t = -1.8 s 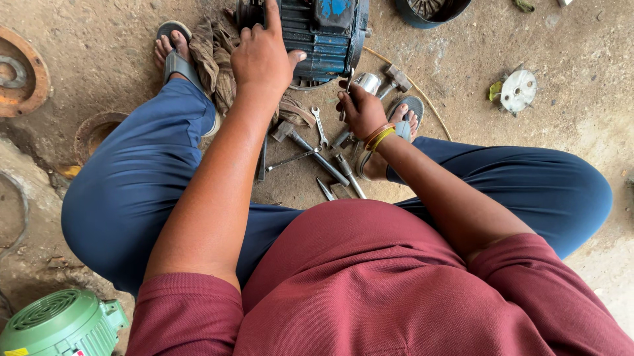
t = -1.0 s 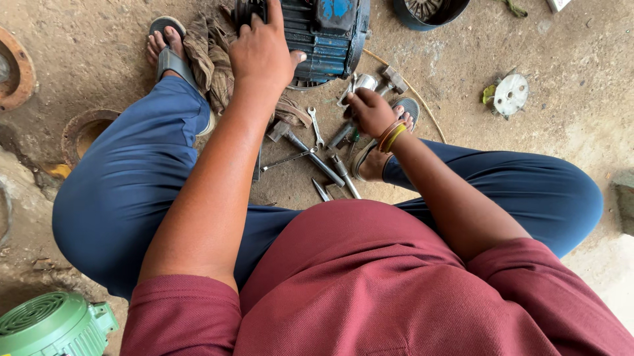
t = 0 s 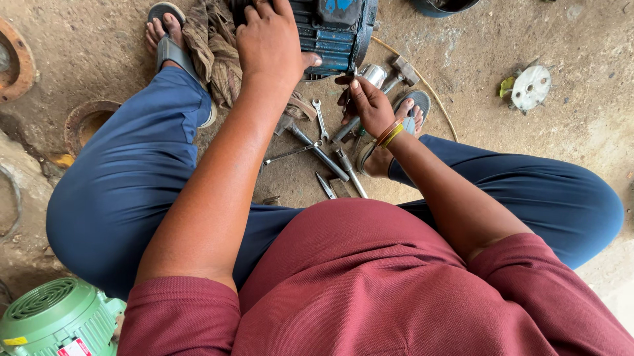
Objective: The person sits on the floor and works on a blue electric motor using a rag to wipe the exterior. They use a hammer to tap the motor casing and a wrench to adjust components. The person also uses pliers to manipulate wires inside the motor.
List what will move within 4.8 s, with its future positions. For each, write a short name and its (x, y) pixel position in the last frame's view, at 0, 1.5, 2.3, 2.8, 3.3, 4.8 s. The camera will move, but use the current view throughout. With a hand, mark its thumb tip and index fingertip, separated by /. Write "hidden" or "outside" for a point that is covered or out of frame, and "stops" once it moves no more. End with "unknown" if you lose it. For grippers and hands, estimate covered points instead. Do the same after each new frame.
left hand: (318, 59)/outside (317, 60)/outside (321, 60)/outside (322, 61)/(275, 1) (320, 58)/(287, 7) (320, 62)/outside
right hand: (354, 84)/(338, 83) (362, 72)/(363, 89) (348, 82)/(340, 84) (350, 89)/(341, 87) (354, 89)/(343, 89) (353, 78)/(346, 95)

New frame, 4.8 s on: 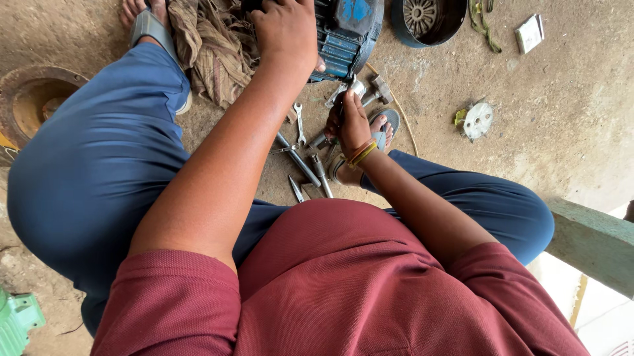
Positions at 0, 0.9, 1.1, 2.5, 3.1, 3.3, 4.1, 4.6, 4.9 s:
small steel wrench: (350, 90) (358, 89) (349, 90) (350, 87) (349, 84) (363, 90) (351, 88) (351, 84) (363, 85)
left hand: (320, 68)/outside (313, 41)/outside (314, 57)/(286, 3) (313, 61)/outside (321, 69)/outside (319, 68)/outside (313, 55)/outside (322, 64)/outside (323, 63)/outside
right hand: (349, 87)/(341, 102) (361, 87)/(358, 107) (350, 89)/(341, 105) (351, 83)/(340, 103) (350, 80)/(355, 90) (358, 90)/(358, 110) (351, 79)/(335, 93) (352, 80)/(346, 100) (358, 87)/(357, 104)

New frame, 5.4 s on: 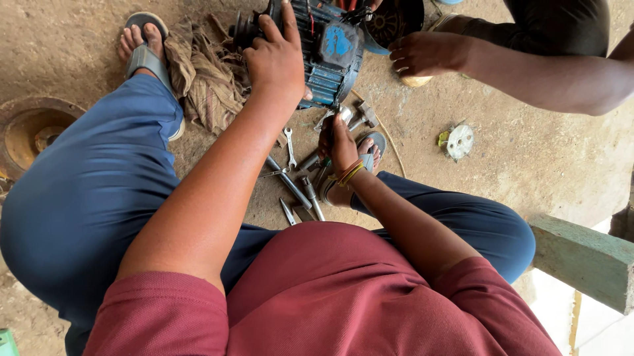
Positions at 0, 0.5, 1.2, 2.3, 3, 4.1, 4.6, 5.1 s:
small steel wrench: (337, 114) (337, 110) (356, 115) (338, 113) hidden (338, 113) (334, 114) (331, 110)
left hand: (310, 96)/(277, 0) (312, 96)/outside (309, 97)/(281, 1) (311, 96)/outside (308, 94)/outside (306, 97)/(276, 14) (303, 91)/outside (304, 97)/outside
right hand: (338, 110)/(324, 125) (337, 107)/(322, 117) (351, 114)/(345, 135) (337, 105)/(324, 122) (341, 112)/(328, 129) (341, 110)/(320, 128) (335, 114)/(325, 130) (332, 107)/(323, 126)

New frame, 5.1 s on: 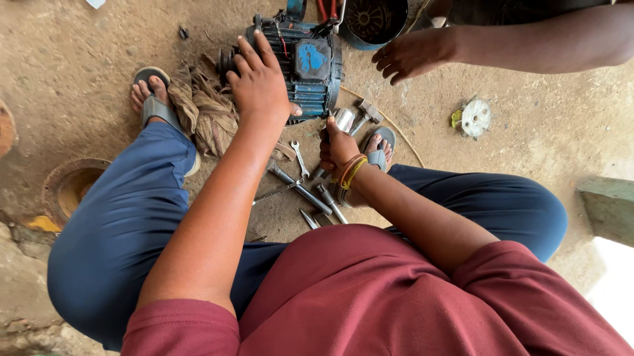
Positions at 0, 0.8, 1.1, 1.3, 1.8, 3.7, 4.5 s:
small steel wrench: (330, 118) (367, 60) (350, 31) (351, 25) hidden outside outside
left hand: (300, 112)/(253, 30) (271, 53)/(256, 31) (269, 46)/(256, 25) (271, 42)/(257, 20) (274, 38)/(258, 15) (289, 18)/outside (289, 29)/(269, 2)
right hand: (330, 115)/(325, 135) (366, 69)/(367, 59) (354, 34)/(358, 31) (352, 27)/(357, 25) (342, 1)/(351, 8) outside outside

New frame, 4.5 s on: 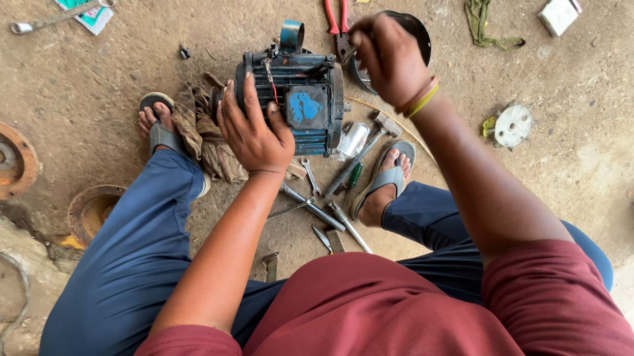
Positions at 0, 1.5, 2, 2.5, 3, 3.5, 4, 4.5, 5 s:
small steel wrench: (350, 55) (337, 61) (338, 63) (340, 64) (342, 66) (321, 56) (324, 53) (335, 64) (338, 49)
right hand: (357, 37)/(358, 32) (340, 54)/(338, 42) unknown

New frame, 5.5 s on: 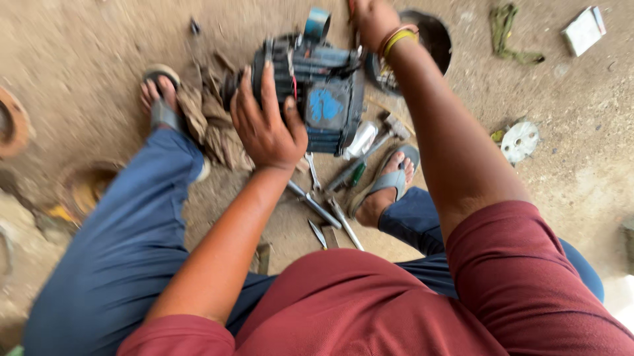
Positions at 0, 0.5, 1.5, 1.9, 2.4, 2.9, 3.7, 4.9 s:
small steel wrench: (358, 40) (395, 30) (360, 63) hidden hidden hidden hidden (354, 33)
left hand: (288, 98)/(266, 63) (284, 104)/(262, 70) (281, 105)/(257, 71) (277, 92)/(251, 53) (276, 95)/(251, 57) (278, 95)/(252, 56) (284, 101)/(262, 63) (281, 98)/(260, 61)
right hand: outside outside/(405, 14) (371, 50)/(368, 60) (363, 39)/(366, 43) outside/(360, 4) outside outside outside

